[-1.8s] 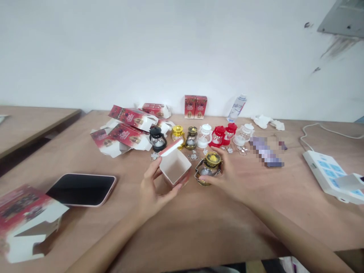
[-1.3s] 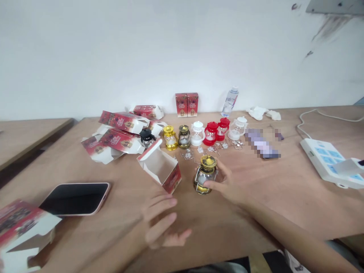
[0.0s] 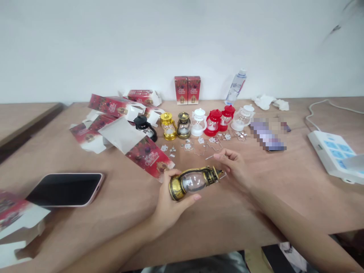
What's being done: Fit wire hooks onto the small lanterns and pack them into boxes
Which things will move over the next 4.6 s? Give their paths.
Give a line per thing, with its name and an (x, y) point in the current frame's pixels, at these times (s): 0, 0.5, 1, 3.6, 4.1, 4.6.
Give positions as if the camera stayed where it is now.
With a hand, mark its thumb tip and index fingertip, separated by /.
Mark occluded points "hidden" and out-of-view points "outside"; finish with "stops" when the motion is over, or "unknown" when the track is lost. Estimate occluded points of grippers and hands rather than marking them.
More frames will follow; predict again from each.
antique gold lantern: (193, 183) (191, 184) (191, 181) (204, 179) (224, 173) (190, 186)
red cardboard lantern box: (142, 152) (142, 152) (142, 152) (172, 192) (169, 183) (169, 177)
left hand: (196, 192)/(180, 176) (196, 193)/(180, 177) (196, 190)/(179, 175) (147, 176)/(149, 162) (154, 171)/(161, 161) unknown
right hand: (215, 155)/(222, 163) (217, 171)/(222, 179) (220, 173)/(232, 183) (209, 166)/(196, 165) (236, 158)/(214, 155) (211, 175)/(179, 156)

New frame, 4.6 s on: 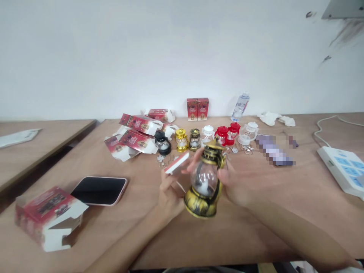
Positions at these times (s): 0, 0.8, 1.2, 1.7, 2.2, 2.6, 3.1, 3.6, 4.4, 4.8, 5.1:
antique gold lantern: (205, 180) (186, 160) (195, 165) (196, 158) (196, 156) (195, 157) (192, 171) (200, 179) hidden hidden hidden
red cardboard lantern box: (184, 182) (184, 174) (191, 176) (189, 169) (191, 168) (189, 171) (193, 172) (198, 179) (195, 184) (200, 179) (179, 81)
right hand: (219, 170)/(196, 161) (188, 168)/(186, 145) (192, 176)/(192, 157) (192, 164)/(192, 145) (190, 162)/(193, 143) (192, 159)/(187, 157) (199, 171)/(181, 167) (211, 167)/(197, 168) (200, 185)/(183, 178) (211, 183)/(195, 177) (182, 96)/(184, 69)

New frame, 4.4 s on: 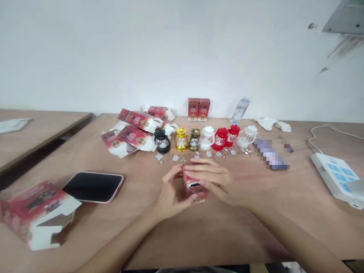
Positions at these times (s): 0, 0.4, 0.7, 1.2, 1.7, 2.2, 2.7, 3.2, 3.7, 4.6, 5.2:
red cardboard lantern box: (196, 184) (202, 179) (185, 79) (185, 109) stops
black lantern: (162, 140) (162, 140) (162, 140) (162, 140) (162, 140) (158, 136) (187, 181) (197, 178) (188, 182) stops
left hand: (195, 194)/(184, 169) (194, 206)/(195, 178) (192, 199)/(197, 181) (192, 201)/(195, 182) (192, 199)/(196, 183) (190, 201)/(189, 172) (191, 203)/(190, 168) (161, 163)/(163, 163) (175, 171)/(182, 168) (178, 178)/(184, 174) (161, 160)/(158, 161)
right hand: (201, 186)/(185, 178) (213, 183)/(197, 176) (187, 95)/(190, 68) (184, 111)/(182, 99) (155, 140)/(147, 130) (162, 137)/(161, 133) (181, 199)/(182, 174) (182, 191)/(186, 177) (183, 188)/(188, 176) (189, 185)/(192, 174) (189, 186)/(192, 175)

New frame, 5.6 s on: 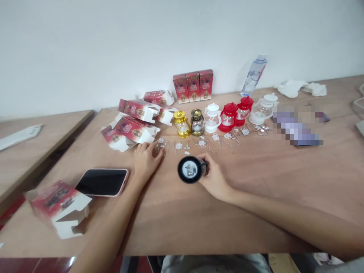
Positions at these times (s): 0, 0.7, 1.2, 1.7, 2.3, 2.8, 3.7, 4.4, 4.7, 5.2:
black lantern: (191, 169) (191, 169) (191, 168) (194, 169) (195, 171) (196, 171) (195, 170) (195, 170) (196, 171) (200, 168)
left hand: (162, 149)/(158, 143) (156, 148)/(157, 149) (155, 149)/(154, 151) (178, 172)/(182, 171) (183, 176)/(190, 173) (172, 164)/(177, 160) (159, 145)/(160, 147) (158, 149)/(160, 148) (160, 149)/(161, 151) (187, 166)/(191, 164)

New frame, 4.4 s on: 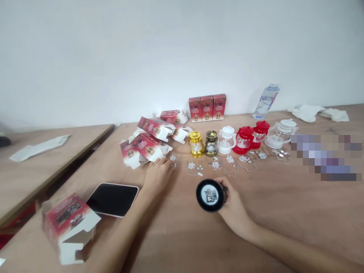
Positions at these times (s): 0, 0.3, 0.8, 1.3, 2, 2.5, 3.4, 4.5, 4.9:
small white battery cover: (173, 158) (173, 158) (173, 158) (173, 158) (173, 158) (173, 158) (170, 160) (205, 188) (204, 191)
left hand: (171, 166)/(173, 166) (173, 167)/(174, 169) (208, 192)/(212, 191) (207, 193)/(211, 195) (207, 196)/(212, 200) (212, 197)/(200, 188) (173, 162)/(172, 162) (202, 186)/(200, 186) (200, 185)/(203, 183)

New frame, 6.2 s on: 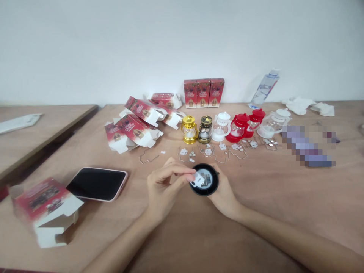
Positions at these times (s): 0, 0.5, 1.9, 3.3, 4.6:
black lantern: (204, 179) (204, 180) (202, 180) (197, 189) (207, 171)
small white battery cover: (198, 180) (196, 180) (188, 188) (198, 191) (207, 170)
left hand: (195, 174)/(195, 175) (193, 173)/(195, 173) (183, 176)/(183, 185) (204, 182)/(194, 172) (178, 155)/(180, 154)

